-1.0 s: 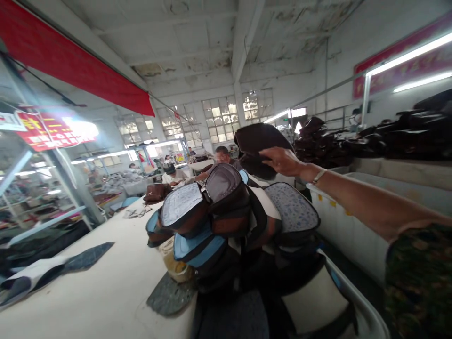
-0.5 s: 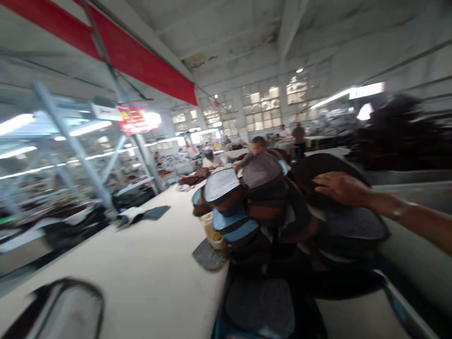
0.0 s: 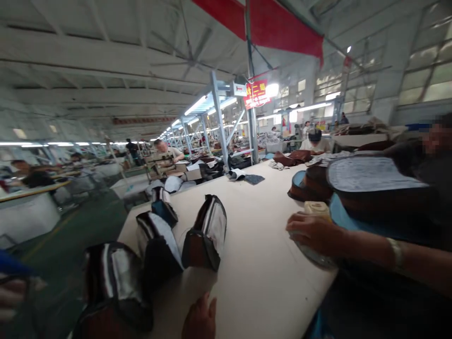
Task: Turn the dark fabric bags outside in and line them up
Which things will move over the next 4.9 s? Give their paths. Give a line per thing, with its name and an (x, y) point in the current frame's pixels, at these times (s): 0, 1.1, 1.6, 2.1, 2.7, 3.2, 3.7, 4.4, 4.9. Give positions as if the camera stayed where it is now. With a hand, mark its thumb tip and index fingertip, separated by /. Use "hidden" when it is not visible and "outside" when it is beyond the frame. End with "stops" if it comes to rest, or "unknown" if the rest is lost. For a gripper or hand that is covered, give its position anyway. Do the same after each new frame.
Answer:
black and brown fabric bag: (206, 234) hidden (279, 300) outside outside outside outside outside outside
left hand: (212, 299)/(213, 296) (242, 320)/(235, 310) outside/(302, 317) outside (334, 331)/(322, 337) (326, 324)/outside (346, 336)/outside (296, 279)/(290, 318) (318, 338)/outside

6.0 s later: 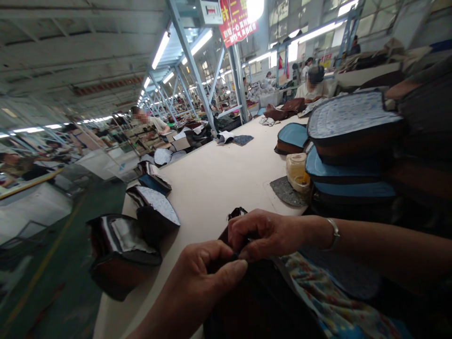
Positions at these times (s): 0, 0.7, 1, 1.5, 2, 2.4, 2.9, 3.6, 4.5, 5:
black and brown fabric bag: (251, 287) (253, 288) (248, 291) (260, 288) (252, 287) (254, 289) (249, 283) (256, 265) (203, 231) (201, 239)
left hand: (244, 263)/(236, 279) (237, 265)/(241, 279) (244, 260)/(233, 290) (243, 270)/(229, 296) (227, 264)/(218, 296) (229, 287)/(212, 312) (217, 270)/(219, 285) (237, 273)/(232, 284) (216, 235)/(222, 219) (221, 262)/(224, 257)
right hand: (243, 266)/(243, 258) (249, 261)/(251, 266) (260, 286)/(263, 282) (247, 267)/(253, 268) (239, 263)/(256, 265) (241, 286)/(259, 272) (254, 257)/(234, 247) (254, 274)/(249, 265) (230, 250)/(230, 252) (244, 285)/(247, 278)

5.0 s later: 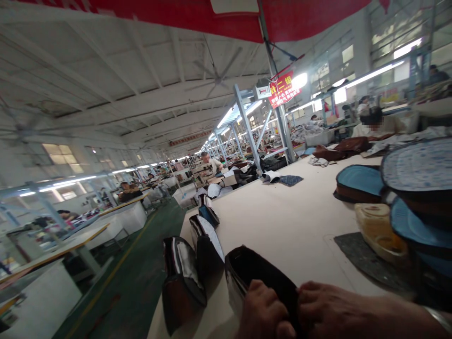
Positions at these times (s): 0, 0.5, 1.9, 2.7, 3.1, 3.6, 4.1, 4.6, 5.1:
black and brown fabric bag: (261, 282) (278, 292) outside outside outside outside outside outside outside
right hand: outside outside/(324, 319) outside outside outside outside outside outside outside

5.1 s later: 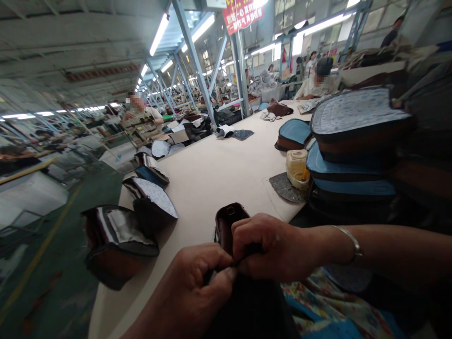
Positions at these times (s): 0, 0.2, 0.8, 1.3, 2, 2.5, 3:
black and brown fabric bag: (244, 282) (243, 283) (238, 287) (246, 292) (250, 280) (253, 281) (261, 277)
left hand: (234, 271)/(231, 291) (231, 271)/(231, 294) (238, 277)/(223, 304) (235, 283)/(224, 311) (230, 267)/(216, 288) (231, 271)/(237, 263) (234, 258)/(240, 271)
right hand: (246, 272)/(245, 271) (244, 268)/(240, 272) (254, 303)/(262, 301) (244, 289)/(255, 289) (246, 285)/(270, 270) (265, 279)/(264, 271) (277, 291)/(258, 283)

